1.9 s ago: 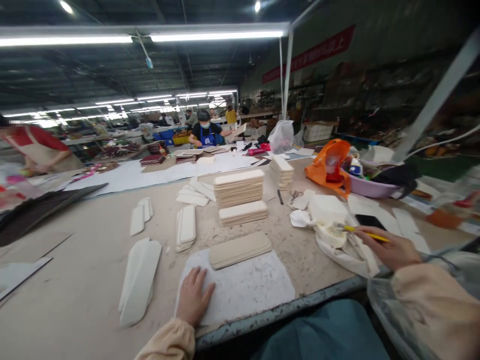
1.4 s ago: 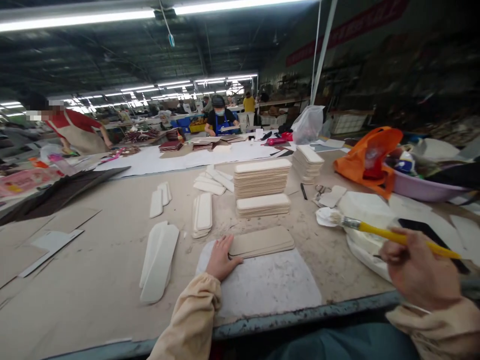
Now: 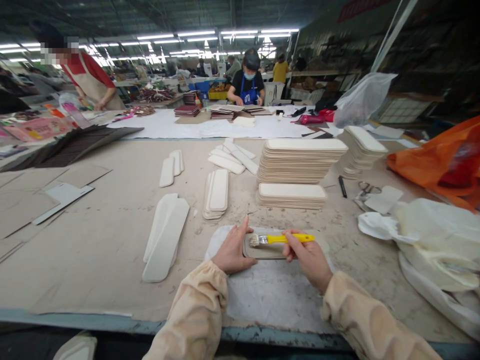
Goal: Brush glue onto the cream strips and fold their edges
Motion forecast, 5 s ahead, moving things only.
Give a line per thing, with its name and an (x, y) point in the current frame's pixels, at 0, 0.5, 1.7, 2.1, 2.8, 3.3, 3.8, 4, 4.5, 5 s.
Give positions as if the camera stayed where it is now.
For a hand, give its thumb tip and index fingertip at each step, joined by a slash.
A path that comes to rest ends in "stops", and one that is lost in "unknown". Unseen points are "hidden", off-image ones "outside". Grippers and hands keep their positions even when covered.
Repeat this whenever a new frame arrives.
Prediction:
yellow-handled glue brush: (282, 239) (296, 237) (283, 242) (300, 243) (356, 236) (332, 235) (310, 237) (281, 240) (282, 244) (336, 241)
right hand: (286, 234)/(284, 239) (298, 230)/(300, 253) (288, 234)/(284, 246) (304, 234)/(305, 258) (356, 229)/(350, 244) (335, 228)/(332, 247) (317, 230)/(311, 239) (288, 233)/(283, 240) (288, 238)/(282, 244) (341, 233)/(335, 247)

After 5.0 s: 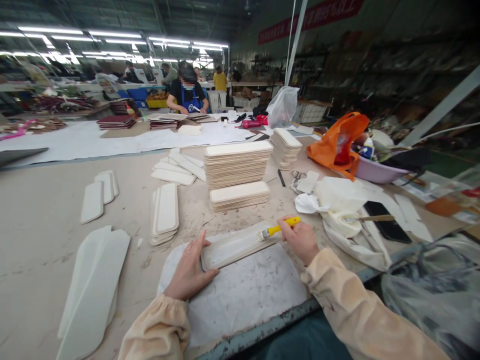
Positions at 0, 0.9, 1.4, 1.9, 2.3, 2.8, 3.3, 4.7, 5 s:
yellow-handled glue brush: (278, 228) (280, 226) (264, 237) (296, 213) (306, 198) (304, 201) (307, 200) (274, 218) (274, 219)
cream rounded strip: (95, 297) (95, 297) (95, 297) (95, 297) (102, 274) (102, 277) (97, 288) (240, 241) (239, 243)
right hand: (280, 220)/(279, 233) (278, 224)/(277, 225) (265, 230)/(266, 239) (301, 202)/(306, 216) (321, 199)/(314, 198) (320, 199)/(310, 202) (321, 199)/(311, 201) (267, 228)/(269, 222) (269, 230)/(270, 224)

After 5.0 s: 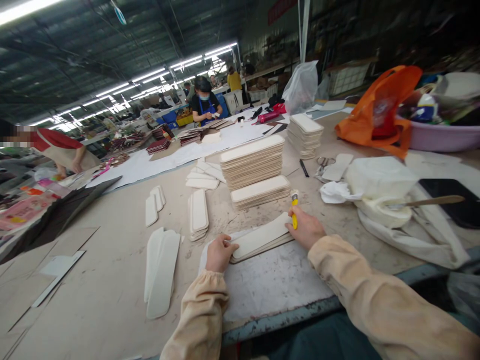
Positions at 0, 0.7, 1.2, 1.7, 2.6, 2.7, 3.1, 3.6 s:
yellow-handled glue brush: (294, 212) (303, 210) (299, 207) (316, 192) (321, 195) (320, 195) (319, 196) (328, 195)
beige rounded backing board: (262, 242) (262, 242) (262, 236) (274, 231) (303, 245) (302, 245) (304, 245) (311, 239)
cream rounded strip: (260, 237) (263, 238) (261, 235) (276, 230) (306, 244) (305, 244) (306, 245) (313, 239)
left hand: (236, 245)/(232, 241) (235, 244)/(235, 239) (236, 244)/(236, 234) (265, 235)/(263, 238) (300, 245)/(295, 241) (300, 244)/(295, 240) (302, 246)/(298, 241) (311, 276)/(307, 261)
right hand: (290, 224)/(290, 217) (294, 220)/(298, 214) (288, 219)/(294, 211) (299, 203)/(314, 200) (308, 199)/(317, 200) (308, 199)/(316, 200) (307, 199)/(316, 200) (314, 197)/(324, 197)

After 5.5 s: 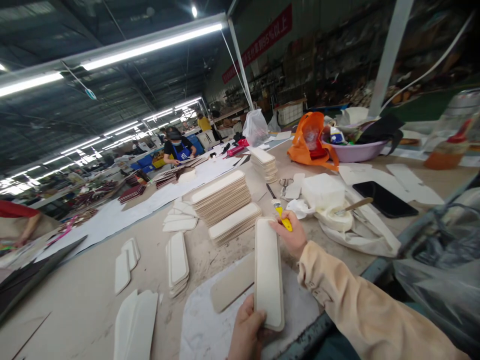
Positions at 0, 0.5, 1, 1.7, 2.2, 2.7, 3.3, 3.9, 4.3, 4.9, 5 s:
yellow-handled glue brush: (283, 217) (277, 208) (264, 200) (265, 240) (232, 280) (244, 269) (273, 239) (236, 284) (253, 262) (247, 264) (234, 276)
beige rounded backing board: (269, 273) (240, 239) (233, 220) stops
cream rounded strip: (269, 272) (241, 238) (233, 219) stops
left hand: (268, 311)/(269, 295) (217, 252)/(215, 254) (210, 228)/(206, 229) (211, 304)/(211, 295) (218, 313)/(223, 310) (218, 312)/(221, 318) stops
right hand: (271, 223)/(283, 220) (265, 216)/(276, 213) (255, 203)/(262, 200) (263, 240)/(265, 242) (229, 275)/(234, 280) (240, 265)/(244, 270) (270, 236)/(272, 242) (232, 280)/(236, 286) (249, 257)/(254, 263) (241, 262)/(245, 267) (234, 271)/(237, 276)

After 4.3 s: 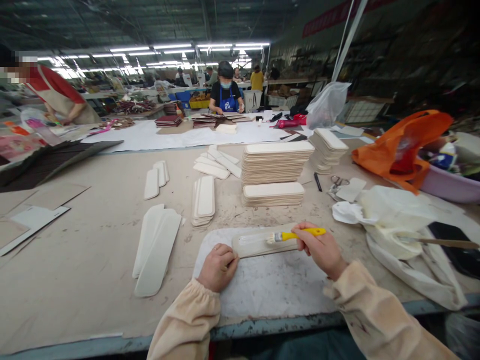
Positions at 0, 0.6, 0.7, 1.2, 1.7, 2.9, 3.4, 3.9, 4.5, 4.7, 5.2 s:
yellow-handled glue brush: (295, 235) (286, 234) (270, 237) (302, 228) (324, 224) (301, 235) (321, 229) (314, 232) (305, 240) (284, 252) (265, 253)
right hand: (294, 228)/(294, 236) (282, 229)/(281, 235) (273, 233)/(271, 238) (300, 224)/(297, 230) (321, 219)/(316, 224) (301, 230)/(299, 236) (318, 228)/(313, 231) (310, 232)/(304, 231) (301, 241)/(298, 241) (285, 254)/(284, 255) (264, 260)/(265, 260)

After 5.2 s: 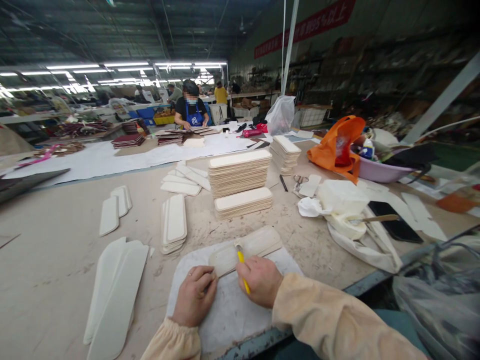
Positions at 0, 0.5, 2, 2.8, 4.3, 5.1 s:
yellow-handled glue brush: (242, 267) (271, 242) (294, 221) (299, 214) (291, 219) (283, 224)
cream rounded strip: (119, 301) (119, 301) (119, 301) (122, 283) (256, 251) (248, 246)
left hand: (215, 279)/(218, 282) (214, 279)/(217, 283) (214, 280)/(216, 285) (121, 314)/(123, 315) (235, 255)/(233, 258) (217, 257)/(211, 252)
right hand: (242, 275)/(243, 275) (268, 242)/(264, 243) (292, 218)/(289, 224) (300, 212)/(295, 214) (281, 227)/(290, 225) (275, 232)/(278, 230)

